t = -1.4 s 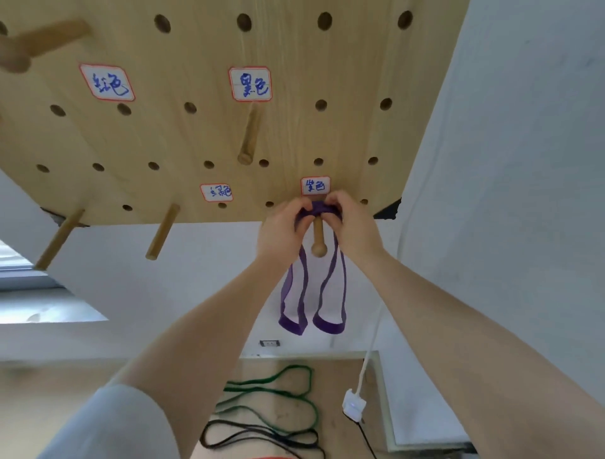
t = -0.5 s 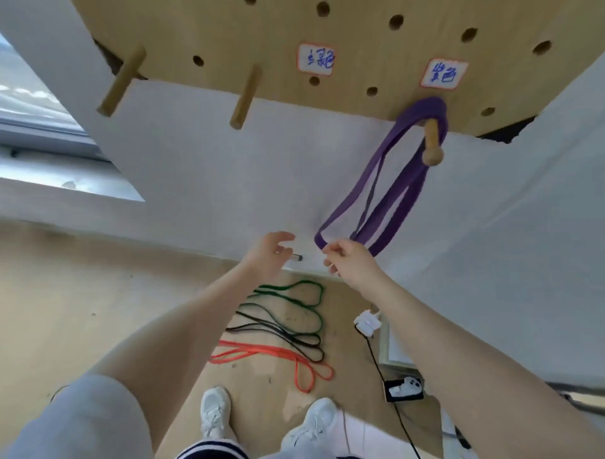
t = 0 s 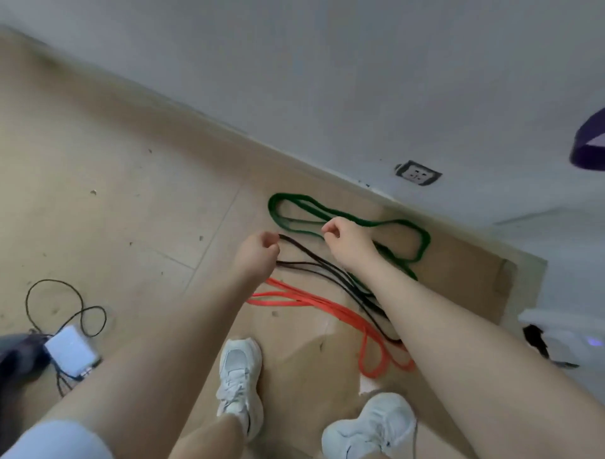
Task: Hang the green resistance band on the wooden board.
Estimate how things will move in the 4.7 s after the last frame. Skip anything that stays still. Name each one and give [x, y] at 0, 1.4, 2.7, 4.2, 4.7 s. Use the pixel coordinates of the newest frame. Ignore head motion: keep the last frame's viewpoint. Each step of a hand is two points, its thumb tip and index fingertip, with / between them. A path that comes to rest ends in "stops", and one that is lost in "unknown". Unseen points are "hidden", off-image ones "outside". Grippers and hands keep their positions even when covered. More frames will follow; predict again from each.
green resistance band: [352, 223] [412, 216] hidden hidden hidden
left hand: [274, 247]/[280, 240] [432, 177]/[428, 155] unknown
right hand: [326, 230]/[318, 230] [444, 179]/[450, 172] unknown

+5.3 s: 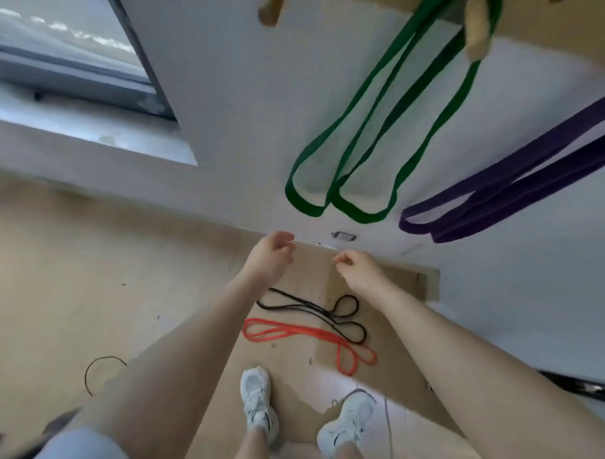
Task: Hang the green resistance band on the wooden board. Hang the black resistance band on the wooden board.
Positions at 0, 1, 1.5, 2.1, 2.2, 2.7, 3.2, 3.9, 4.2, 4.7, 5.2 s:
black resistance band: [317, 312] [305, 304] [307, 300] [418, 304] [453, 353] hidden hidden hidden hidden hidden hidden
left hand: [287, 248]/[294, 238] [259, 300]/[257, 297] [305, 295]/[299, 292] [376, 245]/[368, 228] [412, 244]/[410, 225] outside unknown
right hand: [338, 262]/[330, 263] [281, 294]/[282, 289] [326, 282]/[327, 280] [385, 265]/[403, 230] [413, 265]/[438, 238] outside unknown

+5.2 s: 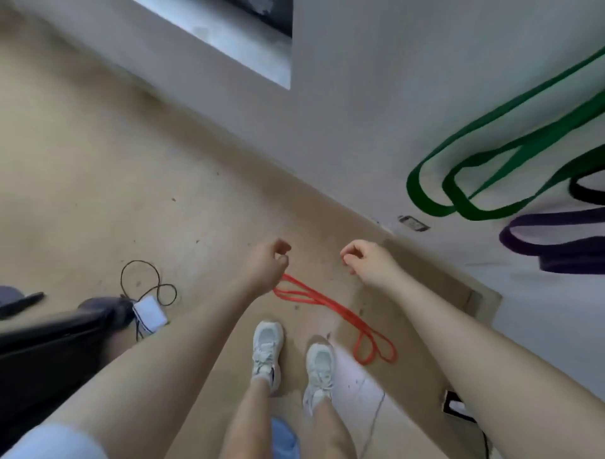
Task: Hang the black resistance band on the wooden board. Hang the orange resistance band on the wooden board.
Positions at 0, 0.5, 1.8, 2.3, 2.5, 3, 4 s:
orange resistance band: [336, 310] [297, 296] [338, 180] outside outside hidden hidden
left hand: [281, 257]/[288, 249] [273, 282]/[270, 277] [302, 190]/[310, 168] unknown
right hand: [345, 258]/[339, 260] [297, 285]/[295, 284] [434, 168]/[468, 151] unknown

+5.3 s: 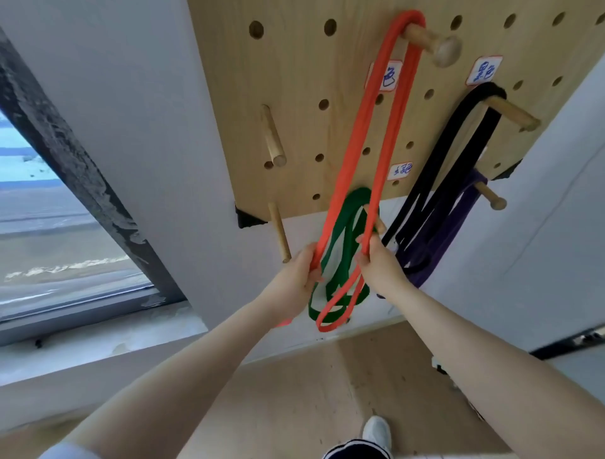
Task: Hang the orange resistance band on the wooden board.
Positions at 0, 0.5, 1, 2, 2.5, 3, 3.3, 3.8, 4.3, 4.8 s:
orange resistance band: [364, 175] [355, 152] [355, 152] [350, 176] [350, 176] [350, 176] [350, 176] [357, 161] [355, 171] [343, 160]
left hand: [321, 267]/[327, 249] [311, 232]/[323, 233] [311, 256]/[301, 230] [388, 230]/[393, 153] [439, 310]/[477, 233] [339, 257]/[337, 210] [343, 197]/[334, 180] [343, 192]/[348, 193] [329, 206]/[335, 212] [317, 203]/[307, 182]
right hand: [360, 249]/[356, 235] [328, 231]/[324, 240] [330, 229]/[327, 243] [493, 255]/[543, 182] [570, 341]/outside [400, 278]/[408, 224] [369, 193]/[369, 185] [355, 180]/[355, 188] [361, 187]/[358, 188] [333, 181]/[326, 182]

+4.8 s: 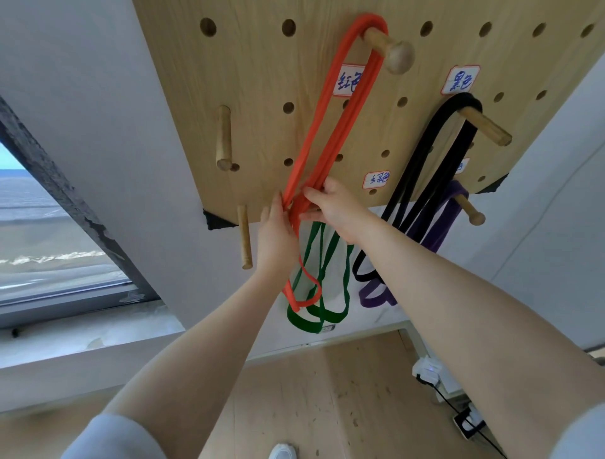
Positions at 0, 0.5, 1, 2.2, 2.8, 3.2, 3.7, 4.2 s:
green resistance band: [321, 270] [321, 270] [321, 270] [322, 254] [326, 253] [329, 257] [340, 263] [328, 252]
orange resistance band: [317, 166] [315, 157] [331, 158] [318, 176] stops
left hand: [284, 209]/[278, 186] [287, 205]/[291, 205] [301, 219]/[297, 215] [318, 277]/[312, 284] [313, 278]/[309, 290] [324, 265]/[324, 279] [320, 272]/[320, 282] [324, 263]/[328, 271]
right hand: [302, 187]/[295, 187] [309, 176]/[314, 187] [323, 183]/[333, 187] [330, 251]/[332, 245] [351, 260]/[347, 255] [342, 257]/[343, 250] [358, 261]/[353, 257] [333, 255]/[334, 247]

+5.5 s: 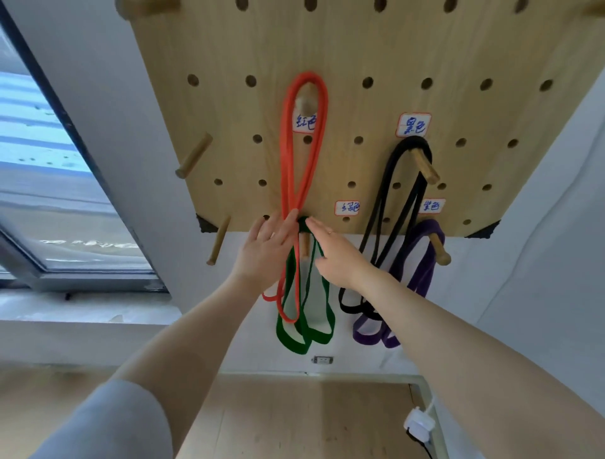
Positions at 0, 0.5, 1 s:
left hand: [271, 258]/[291, 232] [258, 254]/[274, 221] [277, 241]/[276, 231]
right hand: [318, 253]/[307, 215] [305, 249]/[271, 217] [302, 225]/[291, 202]

